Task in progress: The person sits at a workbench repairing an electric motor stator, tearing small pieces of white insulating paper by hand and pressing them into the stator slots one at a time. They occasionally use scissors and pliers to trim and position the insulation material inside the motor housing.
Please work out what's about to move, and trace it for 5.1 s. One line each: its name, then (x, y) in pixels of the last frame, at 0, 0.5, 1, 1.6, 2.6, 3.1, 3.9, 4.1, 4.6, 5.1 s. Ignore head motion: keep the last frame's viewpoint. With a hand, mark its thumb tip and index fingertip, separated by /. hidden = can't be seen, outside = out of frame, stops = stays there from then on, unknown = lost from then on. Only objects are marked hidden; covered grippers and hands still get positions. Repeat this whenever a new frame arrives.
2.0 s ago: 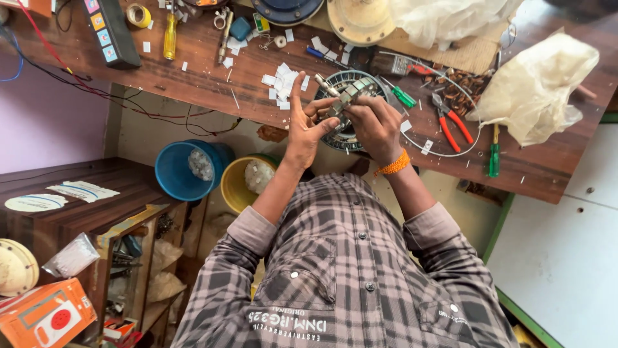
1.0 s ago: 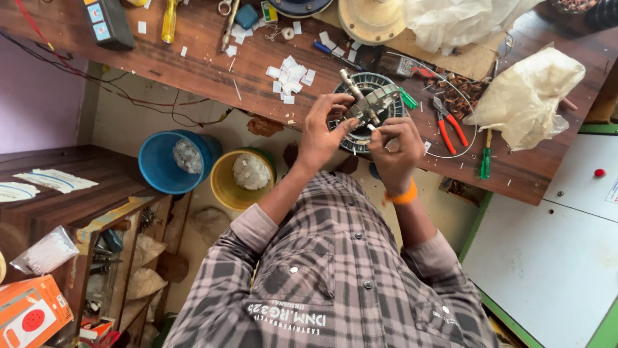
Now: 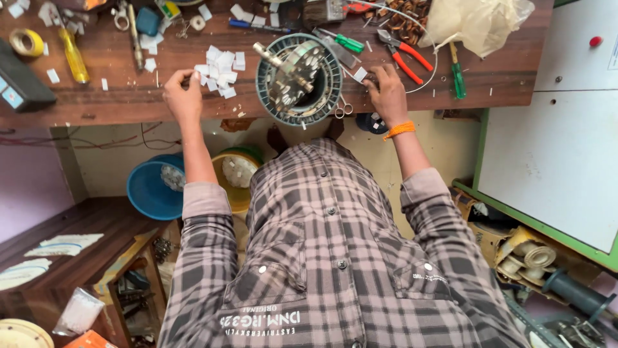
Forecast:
white insulating paper square: (360, 74) (372, 52) (372, 50) (362, 115) (363, 118) (377, 111) (381, 101) (372, 102) (418, 165) (371, 103)
left hand: (198, 61)/(191, 55) (194, 77)/(156, 61) (189, 89)/(149, 76) (351, 130)/(354, 104) (344, 117)/(344, 110) (347, 102)/(351, 92) (362, 113)/(370, 90) (359, 109)/(364, 89) (347, 94)/(356, 83) (351, 103)/(352, 100)
right hand: (360, 75)/(368, 63) (362, 65)/(373, 44) (361, 56)/(365, 37) (358, 115)/(355, 118) (351, 118)/(349, 114) (377, 111)/(382, 110) (375, 107)/(377, 94) (374, 106)/(374, 94) (409, 136)/(404, 125) (370, 110)/(365, 93)

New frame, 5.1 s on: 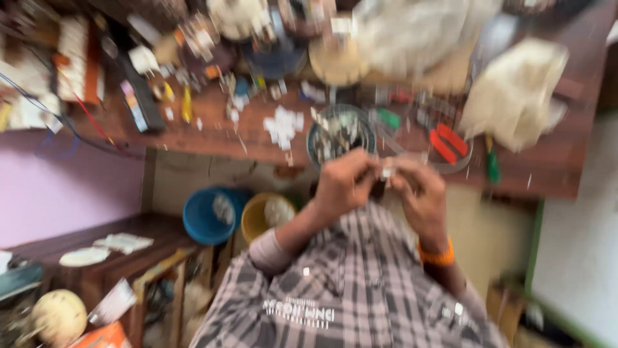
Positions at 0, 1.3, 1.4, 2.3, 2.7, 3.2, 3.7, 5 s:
white insulating paper square: (386, 171) (386, 186) (388, 183) (390, 190) (386, 192) (384, 177) (386, 158) hidden
left hand: (377, 171)/(377, 168) (380, 186)/(383, 179) (379, 185)/(382, 178) (385, 190)/(385, 185) (378, 193)/(380, 188) (377, 178)/(382, 164) (374, 165)/(380, 157) (436, 291)/(450, 304)
right hand: (395, 180)/(393, 165) (389, 186)/(395, 177) (390, 185)/(395, 175) (390, 188)/(396, 183) (391, 193)/(388, 193) (395, 168)/(399, 159) (388, 161)/(389, 159) (391, 180)/(377, 181)

